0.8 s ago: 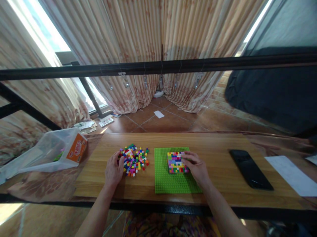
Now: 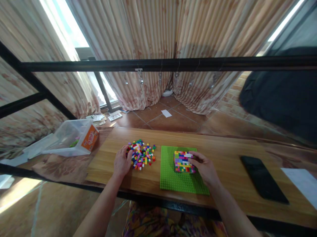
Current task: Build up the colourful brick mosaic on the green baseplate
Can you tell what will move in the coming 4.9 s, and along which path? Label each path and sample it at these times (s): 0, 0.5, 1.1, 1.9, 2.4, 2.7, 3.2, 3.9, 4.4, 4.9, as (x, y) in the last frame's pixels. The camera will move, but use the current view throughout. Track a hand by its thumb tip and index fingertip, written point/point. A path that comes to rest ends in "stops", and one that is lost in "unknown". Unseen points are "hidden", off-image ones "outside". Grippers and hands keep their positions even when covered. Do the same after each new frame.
small dark green brick: hidden (153, 149) (154, 150) (192, 159) (192, 159) (192, 159) (193, 159) (190, 154) (189, 155) hidden
right hand: (188, 159)/(188, 153) (161, 152)/(157, 151) (157, 151)/(155, 153) (193, 160)/(191, 159) (193, 161)/(191, 158) (193, 161)/(192, 160) (193, 160)/(192, 161) (190, 154)/(190, 152) (190, 154)/(189, 153) (173, 147)/(172, 145)

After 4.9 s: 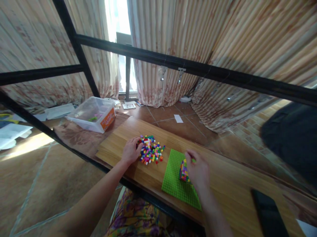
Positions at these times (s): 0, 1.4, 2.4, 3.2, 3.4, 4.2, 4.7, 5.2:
small teal brick: (164, 147) (175, 174) (200, 171) (200, 169) (201, 168) (201, 167) hidden hidden
left hand: (143, 143)/(143, 139) (178, 179)/(177, 178) (162, 172)/(162, 173) (162, 173)/(162, 173) (162, 173)/(162, 173) (159, 173)/(162, 170) (161, 176)/(163, 169) (163, 177)/(163, 178)
right hand: (187, 154)/(185, 152) (181, 178)/(179, 174) (207, 175)/(202, 172) (205, 173)/(201, 170) (205, 168)/(200, 167) (206, 168)/(202, 167) (165, 177)/(162, 173) (166, 174)/(163, 176)

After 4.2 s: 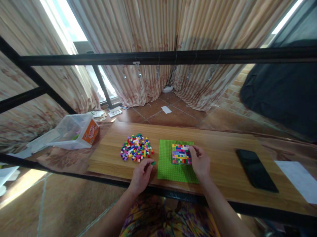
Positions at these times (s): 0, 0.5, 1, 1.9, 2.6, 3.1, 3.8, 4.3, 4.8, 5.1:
small green brick: (154, 163) (156, 166) (155, 165) (181, 155) (174, 152) (175, 153) (175, 153) hidden hidden hidden
left hand: (152, 166)/(155, 163) (154, 169)/(155, 161) (155, 169)/(156, 169) (156, 170)/(155, 172) (156, 170)/(156, 172) (156, 170)/(157, 172) (156, 171)/(157, 172) (156, 170)/(157, 171) (157, 171)/(156, 173) (157, 173)/(157, 175)
right hand: (191, 147)/(189, 147) (156, 167)/(154, 165) (157, 165)/(156, 168) (182, 156)/(180, 156) (174, 152)/(174, 153) (175, 152)/(175, 154) (175, 153)/(174, 156) (173, 159)/(171, 159) (157, 168)/(156, 169) (157, 170)/(155, 173)

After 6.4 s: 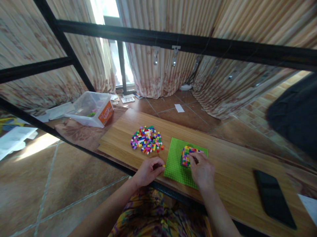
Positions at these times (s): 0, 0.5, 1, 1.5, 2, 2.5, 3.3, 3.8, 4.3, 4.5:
small yellow brick: (164, 167) (164, 166) (164, 166) (163, 166) (164, 166) (167, 165) (190, 155) (190, 154) (190, 154) hidden
left hand: (164, 168)/(164, 170) (164, 168)/(164, 170) (164, 168)/(164, 170) (165, 167)/(164, 170) (165, 168)/(165, 169) (166, 169)/(164, 171) (165, 167)/(164, 171) (164, 168)/(164, 171) (162, 165)/(163, 167) (159, 163)/(160, 164)
right hand: (189, 154)/(188, 156) (192, 156)/(189, 154) (190, 159)/(186, 155) (193, 159)/(188, 153) (166, 167)/(163, 166) (170, 165)/(167, 167) (192, 155)/(191, 155) (192, 154)/(191, 154) (192, 155)/(193, 153) (178, 155)/(174, 153)

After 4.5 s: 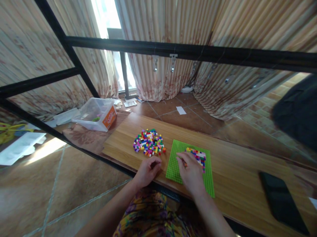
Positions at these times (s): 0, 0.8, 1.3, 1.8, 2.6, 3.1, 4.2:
small pale yellow brick: hidden (162, 148) (160, 159) (191, 159) (194, 155) hidden hidden
right hand: (179, 157)/(176, 155) (165, 151)/(163, 151) (160, 162)/(157, 163) (194, 162)/(187, 159) (194, 156)/(193, 155) (200, 155)/(200, 153) (187, 160)/(184, 156)

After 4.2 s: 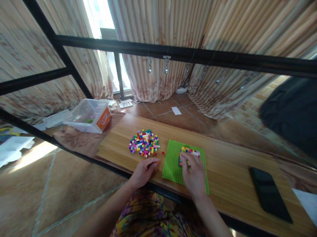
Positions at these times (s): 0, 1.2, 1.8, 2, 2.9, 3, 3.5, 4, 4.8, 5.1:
small red brick: (163, 153) (163, 153) (163, 153) (163, 153) (163, 153) (163, 153) (163, 154) (172, 160) (193, 174) (195, 166)
left hand: (157, 164)/(160, 162) (158, 168)/(160, 161) (158, 167)/(161, 161) (158, 167)/(161, 161) (158, 166)/(160, 161) (157, 163)/(160, 159) (161, 154)/(163, 156) (180, 176)/(178, 174) (190, 179)/(190, 174) (185, 178)/(184, 173)
right hand: (182, 160)/(180, 155) (195, 159)/(194, 159) (192, 157)/(190, 157) (192, 157)/(190, 156) (191, 153)/(194, 149) (191, 153)/(193, 149) (198, 155)/(199, 150) (182, 178)/(175, 172) (192, 175)/(188, 173) (196, 166)/(194, 165)

